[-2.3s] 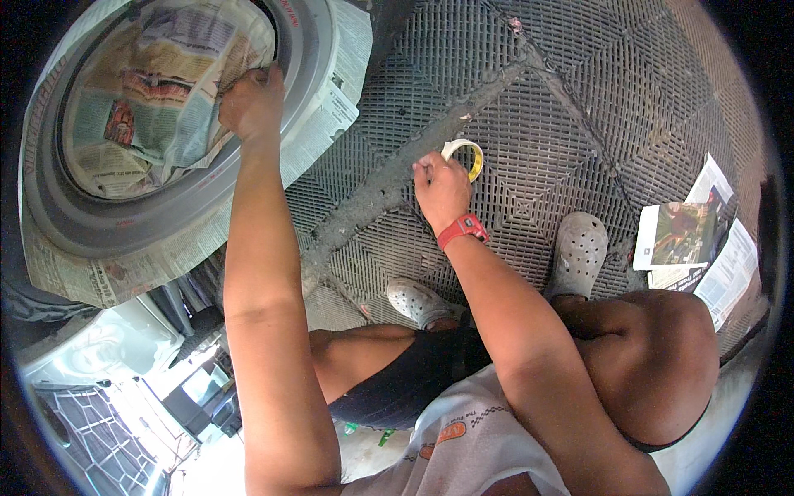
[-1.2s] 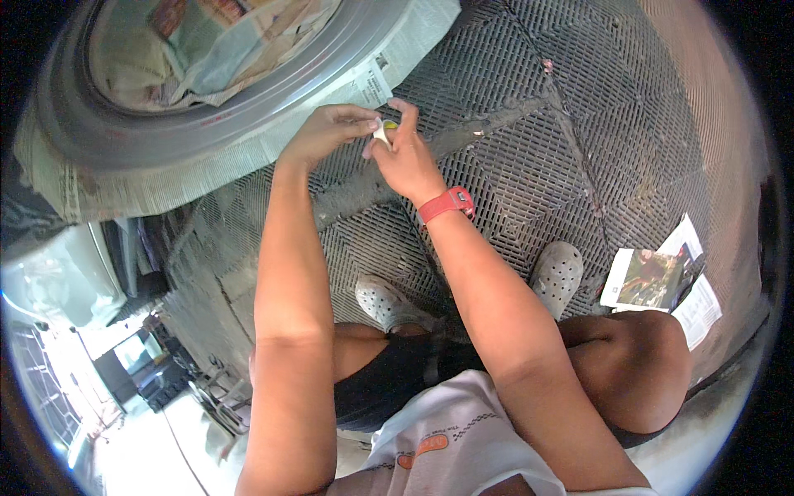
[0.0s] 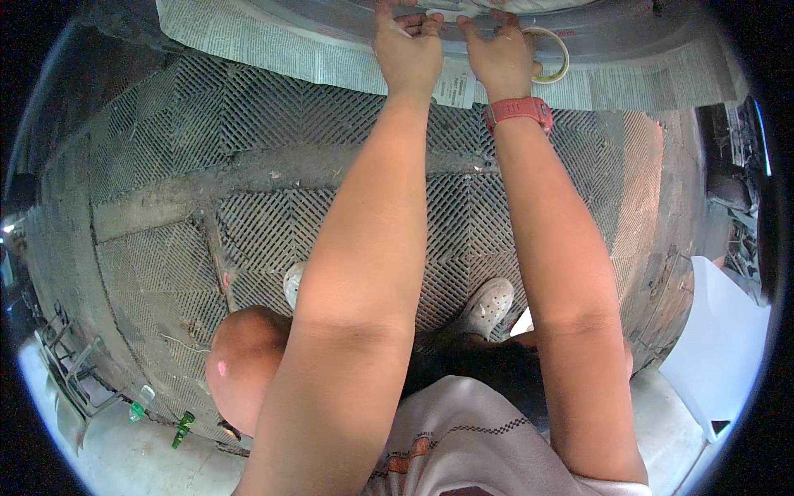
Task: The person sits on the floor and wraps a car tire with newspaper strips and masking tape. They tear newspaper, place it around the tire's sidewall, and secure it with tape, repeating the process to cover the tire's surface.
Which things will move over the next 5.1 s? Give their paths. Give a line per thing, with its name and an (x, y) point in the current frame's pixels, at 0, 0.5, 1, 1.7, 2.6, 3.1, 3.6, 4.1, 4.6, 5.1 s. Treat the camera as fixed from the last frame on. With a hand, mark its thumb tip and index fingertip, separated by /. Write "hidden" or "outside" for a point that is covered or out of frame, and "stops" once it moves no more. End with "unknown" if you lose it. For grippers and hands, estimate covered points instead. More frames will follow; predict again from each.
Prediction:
roll of masking tape: (543, 55) (546, 47) (542, 56) (541, 41) (552, 49) (548, 48) (479, 78) (479, 90) (480, 14) (503, 26)
left hand: (440, 18)/(410, 3) (436, 20)/(431, 18) (442, 44)/(446, 10) (445, 33)/(440, 5) (453, 30)/(449, 7) (442, 22)/(436, 13) (474, 68)/(465, 65) (412, 37)/(404, 39) (407, 37)/(403, 27) (389, 24)/(388, 23)
right hand: (457, 21)/(484, 21) (468, 18)/(487, 17) (469, 22)/(486, 25) (471, 13)/(482, 17) (479, 19)/(498, 23) (485, 25)/(502, 24) (466, 85)/(485, 51) (450, 102)/(457, 97) (414, 33)/(425, 16) (435, 19)/(440, 16)

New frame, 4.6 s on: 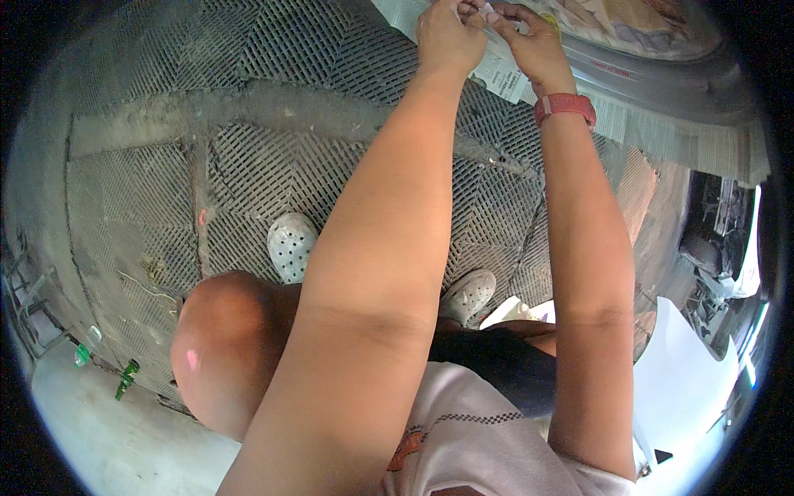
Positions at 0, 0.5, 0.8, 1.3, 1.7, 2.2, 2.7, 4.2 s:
roll of masking tape: (547, 24) (563, 41) (559, 38) (552, 31) (557, 29) (555, 28) (559, 44) (558, 54)
left hand: (474, 18)/(475, 8) (464, 0)/outside outside (469, 1)/outside (478, 4)/outside outside outside outside
right hand: (482, 16)/(493, 6) (502, 11)/(506, 10) (490, 9)/(496, 8) outside outside outside/(498, 4) (492, 2)/(499, 10) (501, 13)/(504, 18)

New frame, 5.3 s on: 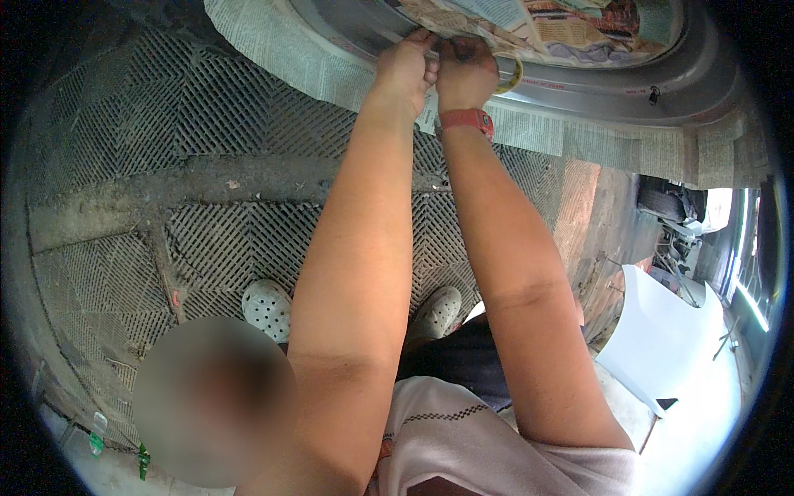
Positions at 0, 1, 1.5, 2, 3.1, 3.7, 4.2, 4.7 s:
roll of masking tape: (505, 73) (532, 162) (547, 190) (579, 205) (566, 199) (564, 197) (558, 196) (555, 197)
left hand: (427, 35)/(437, 28) (440, 49)/(443, 35) (429, 42)/(432, 28) (472, 54)/(481, 48) (437, 45)/(426, 35) (426, 25)/(410, 30) (405, 23)/(396, 24) (410, 18)/(397, 19)
right hand: (449, 43)/(459, 43) (484, 166)/(485, 161) (502, 211)/(503, 203) (537, 216)/(535, 211) (522, 215)/(521, 208) (523, 218)/(523, 211) (516, 220)/(516, 211) (514, 219)/(514, 213)

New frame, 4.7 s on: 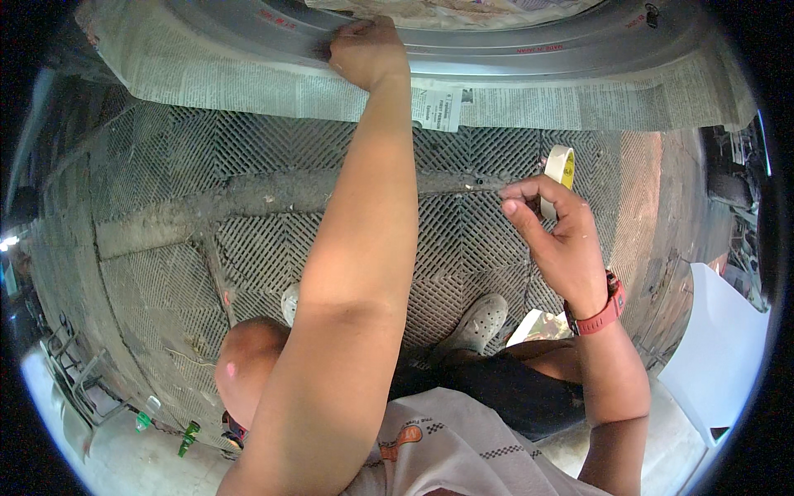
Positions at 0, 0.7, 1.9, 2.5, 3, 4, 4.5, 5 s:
roll of masking tape: (560, 174) (562, 177) (515, 127) (500, 142) (478, 151) (393, 39) (355, 73) (502, 176)
left hand: (382, 19)/(373, 25) (387, 24)/(373, 18) (401, 24)/(381, 30) outside/(318, 1) (356, 27)/(341, 29) (290, 33)/outside (339, 63)/(331, 40) (381, 86)/(375, 73)
right hand: (509, 207)/(511, 200) (505, 213)/(507, 205) (504, 139)/(527, 93) (491, 158)/(504, 110) (464, 167)/(471, 113) (324, 57)/(341, 16) (344, 101)/(368, 43) (502, 195)/(480, 153)

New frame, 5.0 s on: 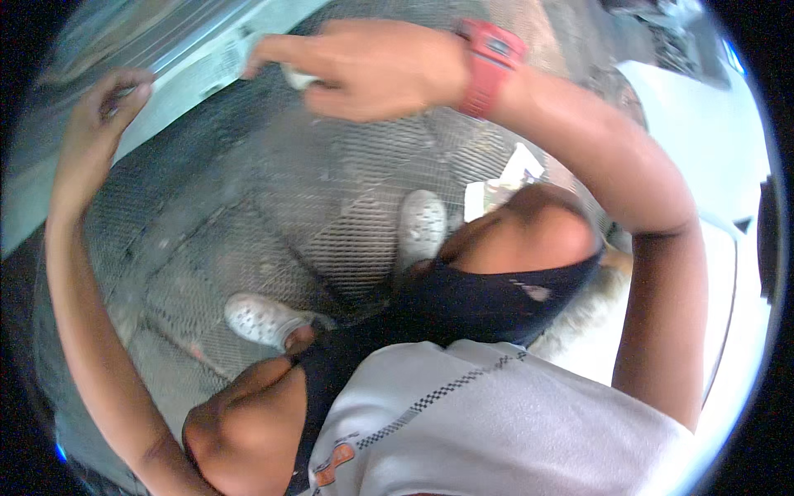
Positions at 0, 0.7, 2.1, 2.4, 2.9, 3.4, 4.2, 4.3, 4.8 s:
roll of masking tape: (299, 76) (534, 249) (550, 32) (495, 10) (445, 12) (380, 23) (326, 43) (326, 44) (345, 65)
newspaper sheet with colour photos: (491, 198) (491, 198) (482, 50) outside (287, 86) (293, 105) (291, 99) stops
left hand: (144, 90)/(144, 82) (417, 55)/(406, 31) (421, 146)/(483, 31) (376, 29)/outside (227, 32)/(195, 22) (273, 64)/(262, 59) (292, 34)/(290, 31) (293, 36)/(294, 34) (304, 47)/(289, 53)
right hand: (310, 93)/(263, 71) (514, 232)/(521, 232) outside outside (407, 20)/(402, 20) (331, 79)/(336, 79) (344, 69)/(334, 15) (346, 73)/(330, 21) (336, 66)/(326, 46)

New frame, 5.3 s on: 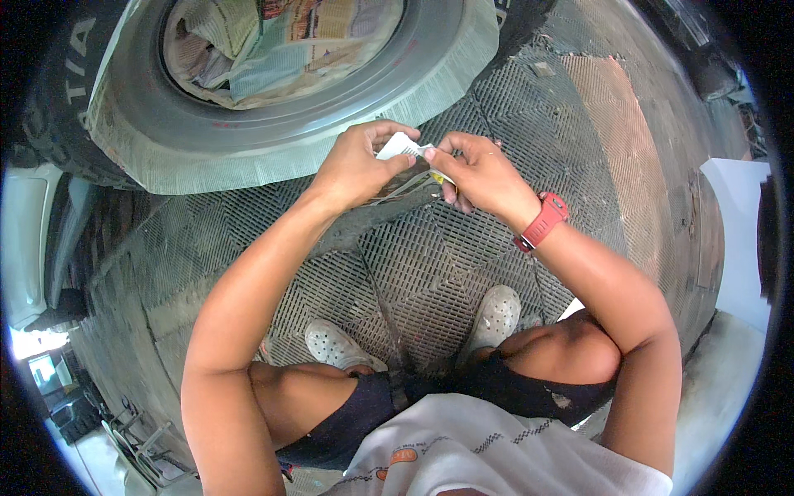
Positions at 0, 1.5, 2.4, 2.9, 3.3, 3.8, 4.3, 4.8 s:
roll of masking tape: (442, 175) (457, 151) hidden hidden (482, 130) (494, 102) (511, 58) (241, 28)
newspaper sheet with colour photos: (403, 174) (363, 136) (390, 172) (396, 190) (377, 168) (402, 156) (397, 127) (298, 91)
left hand: (412, 157)/(413, 139) (333, 85)/(330, 95) (338, 90)/(320, 59) (355, 142)/(344, 138) (417, 137)/(426, 117) (410, 134)/(411, 129) (390, 113)/(395, 103) (293, 98)/(285, 82)
right hand: (428, 153)/(440, 171) (450, 151)/(447, 119) (464, 147)/(467, 149) (459, 151)/(465, 149) (478, 148)/(466, 122) (490, 129)/(476, 129) (425, 128)/(434, 58) (258, 77)/(244, 78)

